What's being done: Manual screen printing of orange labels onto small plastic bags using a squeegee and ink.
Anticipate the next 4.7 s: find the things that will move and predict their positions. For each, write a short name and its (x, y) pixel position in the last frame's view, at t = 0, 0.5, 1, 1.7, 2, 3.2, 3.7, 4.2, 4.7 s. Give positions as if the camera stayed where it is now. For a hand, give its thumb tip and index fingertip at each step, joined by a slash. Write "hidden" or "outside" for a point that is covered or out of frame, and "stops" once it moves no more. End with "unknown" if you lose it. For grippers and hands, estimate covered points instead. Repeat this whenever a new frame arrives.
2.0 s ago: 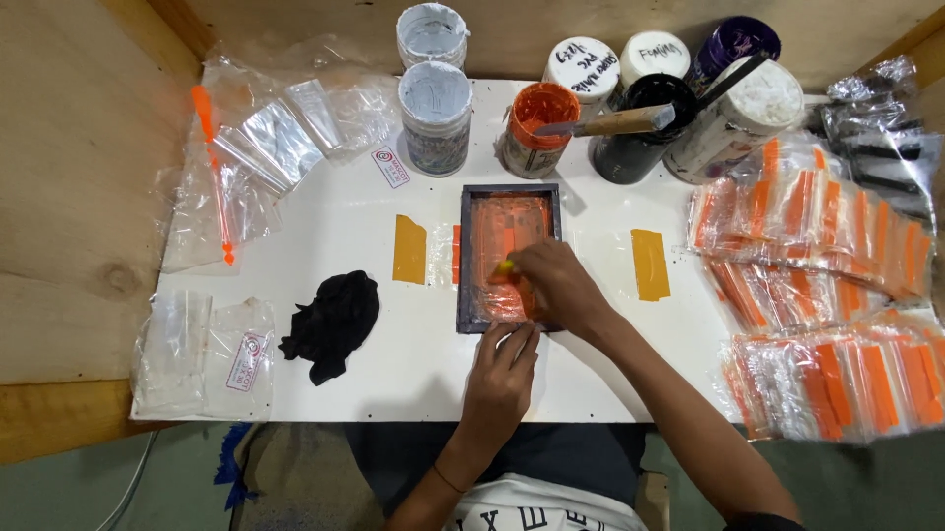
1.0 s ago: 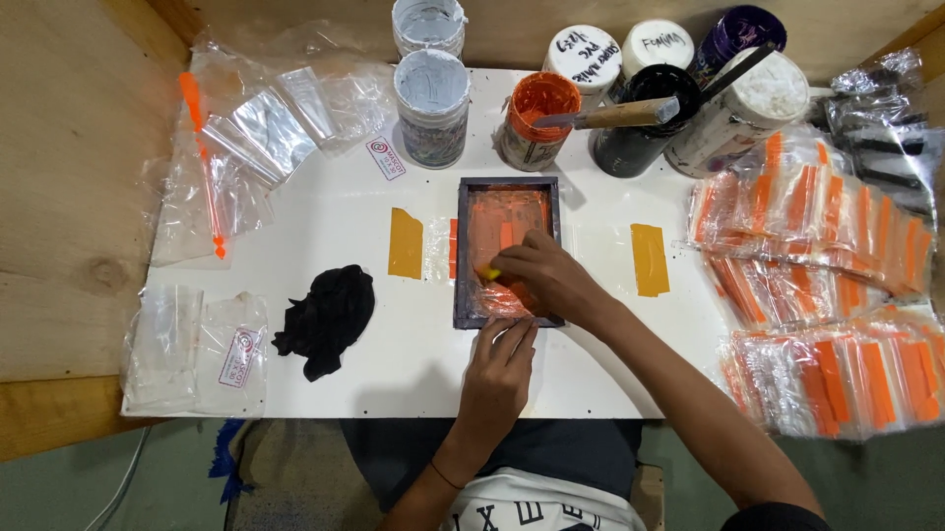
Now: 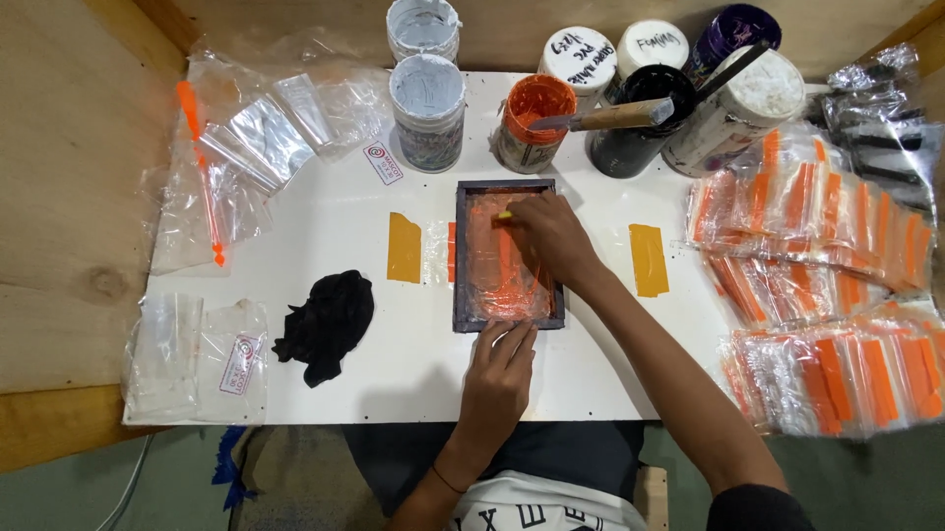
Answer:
small yellow squeegee: (505, 217) (504, 278) (511, 256) (502, 232) (503, 269) (509, 193) stops
left hand: (527, 348)/(533, 328) (528, 347)/(533, 327) (526, 350)/(534, 330) (528, 346)/(533, 329) (527, 348)/(535, 329) (529, 343)/(534, 328) (498, 296)/(498, 292) (434, 235)/(434, 230) (433, 245)/(435, 232)
right hand: (509, 228)/(506, 215) (517, 299)/(508, 272) (521, 265)/(517, 253) (506, 242)/(506, 233) (512, 285)/(508, 268) (540, 197)/(541, 169) (546, 239)/(556, 217) (543, 242)/(557, 220) (546, 244)/(553, 224)

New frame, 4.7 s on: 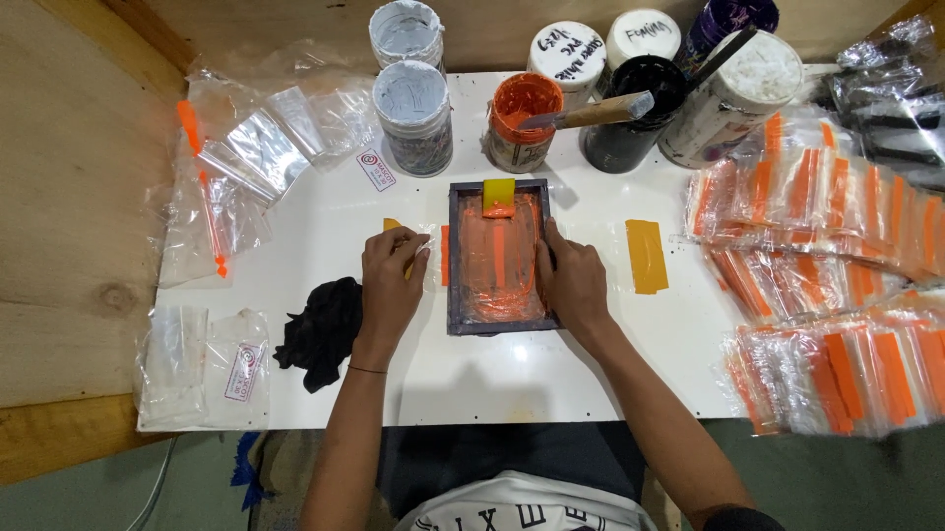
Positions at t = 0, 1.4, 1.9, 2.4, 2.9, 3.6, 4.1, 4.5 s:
small yellow squeegee: (499, 198) (499, 198) (499, 198) (499, 198) (499, 198) (524, 186) (557, 186) (548, 194)
dark wooden printing screen with orange ink: (502, 257) (503, 254) (503, 253) (504, 253) (503, 252) (525, 249) (553, 247) (551, 254)
right hand: (539, 245)/(547, 224) (542, 244)/(549, 223) (543, 243)/(548, 221) (543, 244)/(549, 221) (543, 244)/(550, 223) (566, 241)/(570, 220) (596, 238)/(603, 219) (591, 243)/(597, 222)

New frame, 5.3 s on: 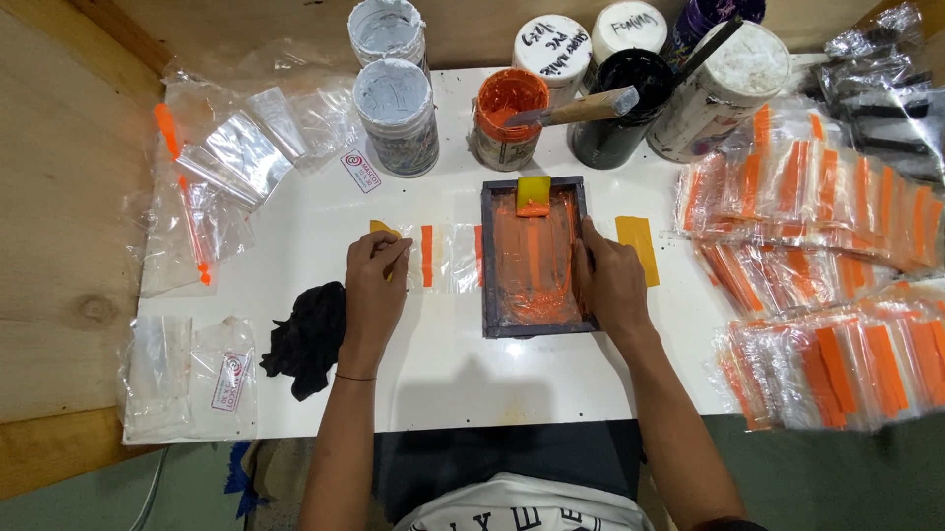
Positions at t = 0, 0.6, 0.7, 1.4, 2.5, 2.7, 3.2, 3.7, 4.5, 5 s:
small yellow squeegee: (533, 196) (533, 196) (533, 196) (533, 196) (528, 224) (531, 250) (542, 258) (530, 219) (523, 219) (512, 222)
left hand: (406, 254)/(409, 242) (406, 254)/(410, 243) (407, 254)/(410, 241) (581, 367)/(586, 342) (563, 360)/(572, 336) (563, 361)/(571, 337) (548, 363)/(570, 339) stops
right hand: (577, 245)/(583, 223) (575, 243)/(581, 222) (576, 244)/(583, 222) (584, 236)/(598, 213) (550, 232)/(533, 224) (539, 262)/(532, 259) (540, 272)/(535, 265) (551, 223)/(537, 222) (541, 221)/(529, 216) (532, 232)/(515, 220)

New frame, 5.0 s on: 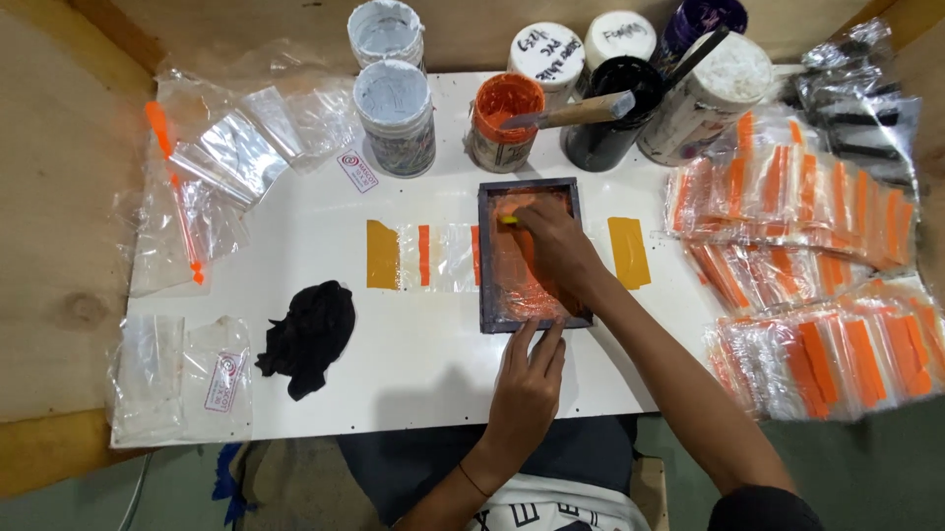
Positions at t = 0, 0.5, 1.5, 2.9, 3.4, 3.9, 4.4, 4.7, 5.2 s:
small yellow squeegee: (508, 220) (528, 281) (501, 249) (520, 247) (541, 286) (540, 203) (538, 242) (537, 278) (540, 202)
right hand: (527, 230)/(511, 218) (558, 289)/(529, 274) (538, 253)/(506, 247) (560, 257)/(526, 246) (562, 289)/(542, 279) (556, 203)/(542, 196) (555, 252)/(545, 240) (559, 294)/(541, 273) (550, 203)/(542, 201)

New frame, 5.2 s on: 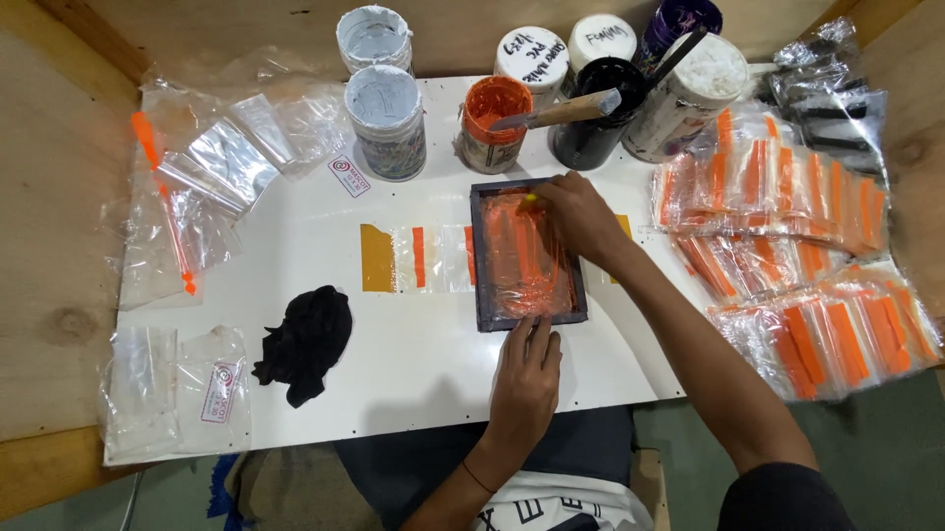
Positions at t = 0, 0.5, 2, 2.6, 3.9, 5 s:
small yellow squeegee: (530, 201) (536, 197) (539, 205) (541, 241) (530, 194) (520, 244)
left hand: (540, 355)/(556, 334) (540, 354)/(554, 331) (543, 320)/(551, 320) (543, 322)/(553, 319) (542, 335)/(552, 326) (540, 331)/(553, 327)
right hand: (540, 201)/(532, 200) (540, 201)/(541, 195) (549, 205)/(544, 204) (564, 246)/(547, 246) (542, 201)/(530, 197) (524, 251)/(517, 247)

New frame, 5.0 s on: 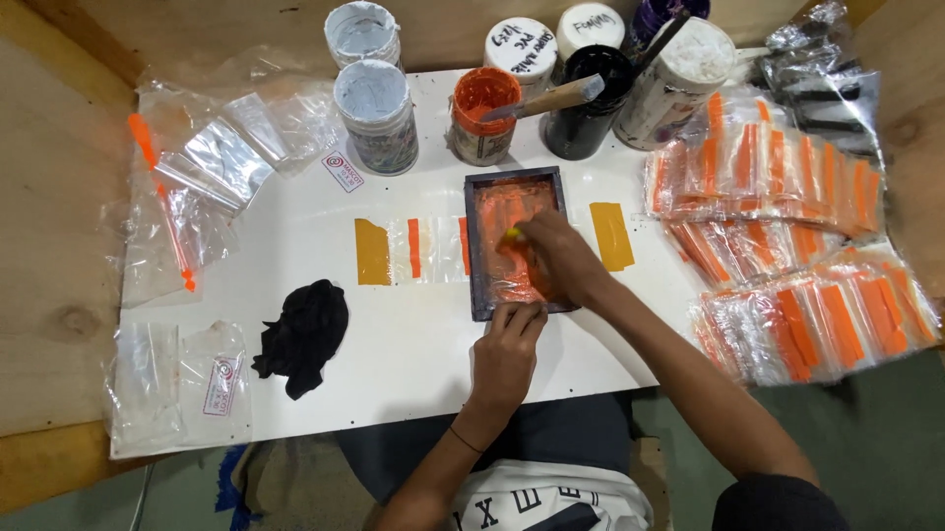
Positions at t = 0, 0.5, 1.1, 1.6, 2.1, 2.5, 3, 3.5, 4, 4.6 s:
small yellow squeegee: (511, 235) (494, 194) (497, 242) (514, 264) (507, 191) (510, 214) (516, 268) (527, 265) (514, 193) (515, 185)
right hand: (516, 241)/(508, 237) (499, 191)/(494, 191) (521, 236)/(500, 238) (531, 264)/(510, 260) (517, 196)/(503, 188) (519, 213)/(513, 210) (529, 274)/(520, 264) (543, 268)/(526, 263) (526, 191)/(517, 190) (546, 189)/(550, 168)

